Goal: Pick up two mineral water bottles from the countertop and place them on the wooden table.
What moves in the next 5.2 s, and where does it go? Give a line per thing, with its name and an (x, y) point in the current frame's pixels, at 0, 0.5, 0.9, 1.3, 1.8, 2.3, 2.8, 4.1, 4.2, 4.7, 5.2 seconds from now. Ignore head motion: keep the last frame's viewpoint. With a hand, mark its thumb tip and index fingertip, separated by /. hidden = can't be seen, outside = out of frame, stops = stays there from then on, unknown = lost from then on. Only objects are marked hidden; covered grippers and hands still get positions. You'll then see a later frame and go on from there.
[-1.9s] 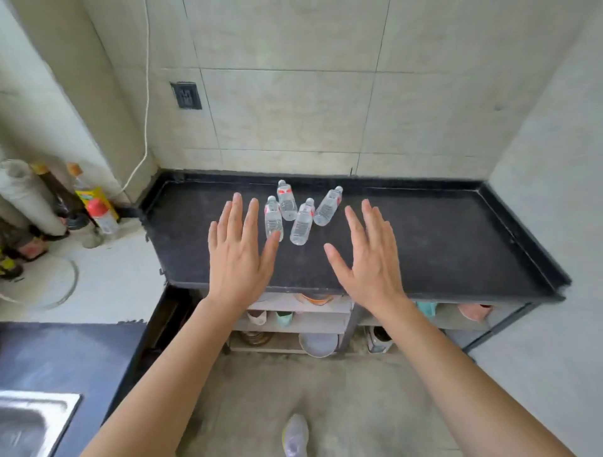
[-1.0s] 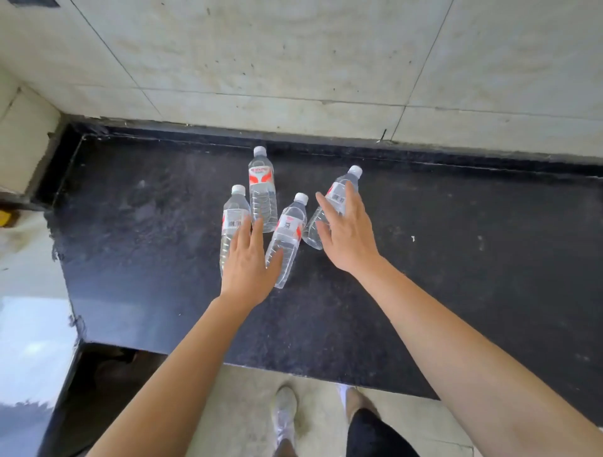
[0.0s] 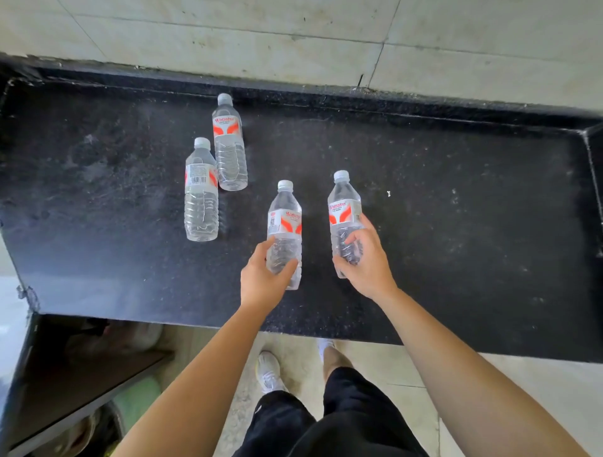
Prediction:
clear water bottle with red label: (285, 236) (286, 256) (286, 254) (232, 235) hidden hidden hidden hidden hidden hidden hidden
clear water bottle with red label: (346, 222) (356, 249) (354, 251) (332, 227) outside hidden hidden hidden outside hidden hidden
left hand: (295, 259)/(274, 240) (299, 274)/(273, 263) (305, 258)/(274, 246) (252, 228)/(218, 232) unknown
right hand: (332, 256)/(345, 241) (346, 274)/(368, 264) (340, 244)/(364, 237) (316, 234)/(331, 220) outside unknown

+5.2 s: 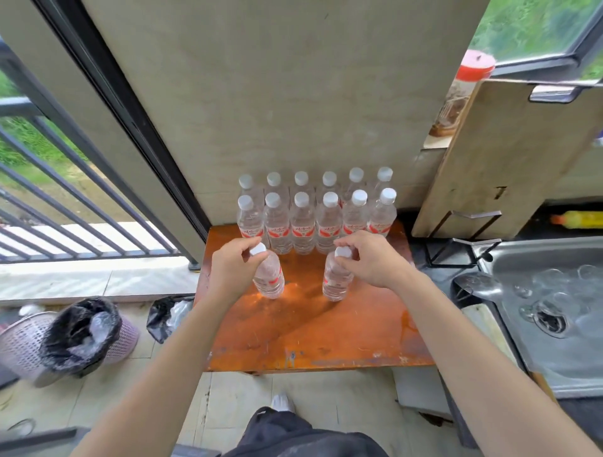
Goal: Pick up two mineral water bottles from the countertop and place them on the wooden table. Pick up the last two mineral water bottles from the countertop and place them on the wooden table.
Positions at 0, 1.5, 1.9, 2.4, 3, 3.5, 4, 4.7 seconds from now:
clear water bottle with red label: (268, 272) (274, 243) (275, 245) (275, 245) hidden hidden hidden hidden
clear water bottle with red label: (338, 273) (300, 243) (304, 243) (304, 243) hidden hidden hidden hidden
left hand: (265, 254)/(259, 240) (279, 226)/(271, 216) (265, 165)/(258, 157) (529, 224)/(519, 171) outside unknown
right hand: (339, 259)/(335, 243) (303, 233)/(298, 213) (347, 170)/(362, 145) outside unknown

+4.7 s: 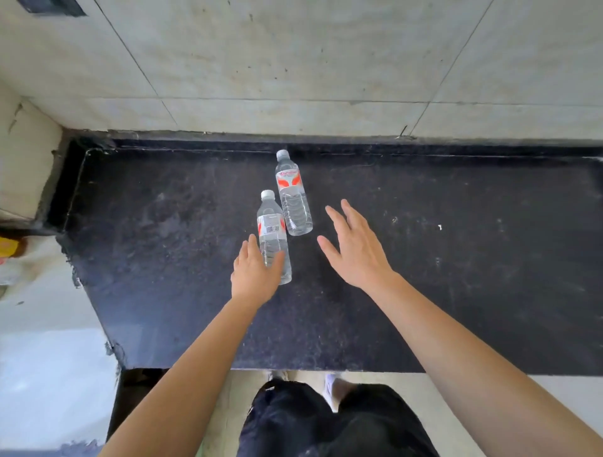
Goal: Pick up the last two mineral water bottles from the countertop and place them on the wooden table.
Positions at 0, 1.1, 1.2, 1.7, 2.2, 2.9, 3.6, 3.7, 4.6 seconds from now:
clear water bottle with red label: (273, 236) (244, 241) (248, 239) (266, 245) (267, 253) (243, 251) outside outside hidden
clear water bottle with red label: (293, 193) (322, 245) (329, 248) (334, 246) (349, 246) (347, 253) (152, 323) (87, 403) hidden
left hand: (281, 250)/(250, 235) (262, 264)/(228, 246) (267, 265)/(232, 246) (277, 277)/(254, 254) (279, 256)/(253, 248) (259, 250)/(238, 247) outside outside unknown
right hand: (323, 234)/(333, 204) (327, 270)/(338, 254) (345, 268)/(352, 256) (331, 259)/(356, 245) (331, 242)/(366, 232) (335, 251)/(358, 243) (136, 381)/(155, 304) outside/(79, 389) unknown

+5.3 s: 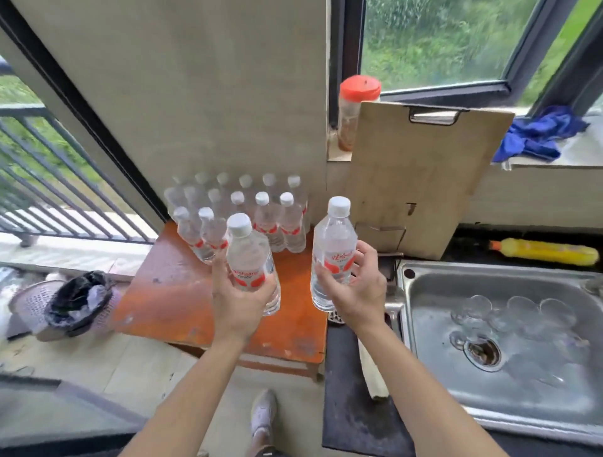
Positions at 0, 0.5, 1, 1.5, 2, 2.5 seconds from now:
clear water bottle with red label: (251, 266) (244, 258) (232, 264) (232, 262) (232, 235) (229, 236)
clear water bottle with red label: (334, 254) (297, 265) (280, 272) (281, 272) (259, 239) (251, 235)
left hand: (276, 276)/(243, 249) (252, 274)/(241, 247) (246, 260)/(229, 244) (234, 249)/(233, 235) (232, 221)/(239, 209) (232, 227)/(235, 213)
right hand: (316, 265)/(348, 242) (281, 272)/(309, 260) (275, 262)/(299, 249) (277, 253)/(291, 247) (256, 222)/(270, 227) (246, 216)/(261, 220)

